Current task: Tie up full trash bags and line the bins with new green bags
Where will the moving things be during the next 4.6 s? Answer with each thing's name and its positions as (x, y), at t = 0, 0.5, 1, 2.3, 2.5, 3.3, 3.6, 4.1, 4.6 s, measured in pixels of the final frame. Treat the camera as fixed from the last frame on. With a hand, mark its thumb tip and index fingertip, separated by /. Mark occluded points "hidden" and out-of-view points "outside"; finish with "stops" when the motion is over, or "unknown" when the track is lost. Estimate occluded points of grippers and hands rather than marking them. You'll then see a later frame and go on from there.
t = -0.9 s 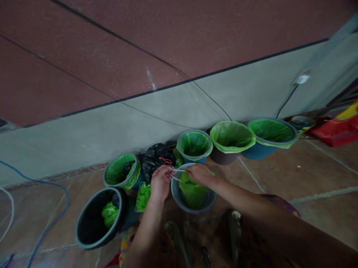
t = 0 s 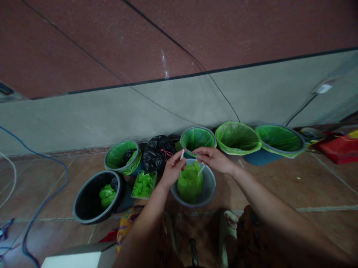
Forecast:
left hand: (188, 160)/(187, 150) (199, 168)/(201, 175) (189, 160)/(192, 169) (186, 160)/(188, 168) (189, 167)/(192, 168) (188, 166)/(191, 162) unknown
right hand: (196, 157)/(190, 156) (193, 156)/(187, 152) (198, 163)/(196, 165) (191, 165)/(191, 167) (192, 173)/(191, 174) (193, 165)/(194, 171) (209, 170)/(208, 172) (195, 162)/(192, 164) (196, 169)/(189, 169)

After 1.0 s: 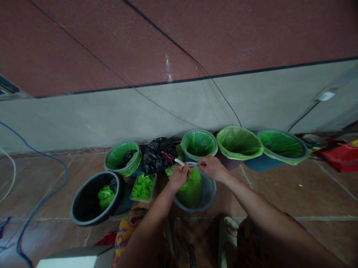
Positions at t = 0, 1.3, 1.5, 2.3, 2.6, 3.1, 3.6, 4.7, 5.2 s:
left hand: (190, 163)/(192, 172) (187, 163)/(189, 171) (190, 170)/(193, 172) (188, 169)/(192, 165) unknown
right hand: (199, 166)/(197, 168) (192, 168)/(192, 170) (193, 177)/(192, 178) (194, 168)/(194, 174) (210, 174)/(208, 176) (196, 165)/(193, 167) (197, 172)/(189, 172) (197, 170)/(192, 173) (202, 176)/(200, 180)

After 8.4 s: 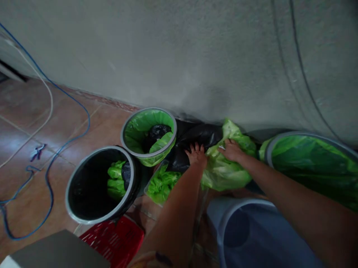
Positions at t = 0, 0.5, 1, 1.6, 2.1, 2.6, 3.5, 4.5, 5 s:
filled green drawstring trash bag: (228, 162) (232, 136) stops
empty green trash bag: hidden hidden (168, 182) (166, 174) (239, 207) hidden hidden hidden hidden
left hand: (209, 156)/(202, 145) (179, 180)/(178, 169) (171, 188)/(161, 173) (168, 188)/(160, 176) (169, 186)/(165, 169) unknown
right hand: (219, 148)/(223, 141) (220, 177)/(223, 178) (178, 182)/(182, 189) (180, 161)/(184, 161) unknown

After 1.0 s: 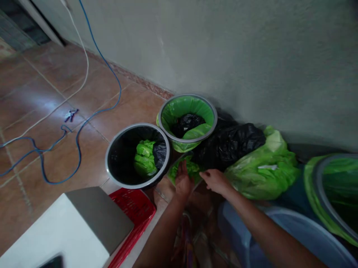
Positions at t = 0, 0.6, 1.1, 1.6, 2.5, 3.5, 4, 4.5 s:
empty green trash bag: (191, 170) (209, 162) (343, 211) hidden hidden hidden hidden hidden
right hand: (203, 174)/(206, 181) (232, 152)/(233, 153) unknown

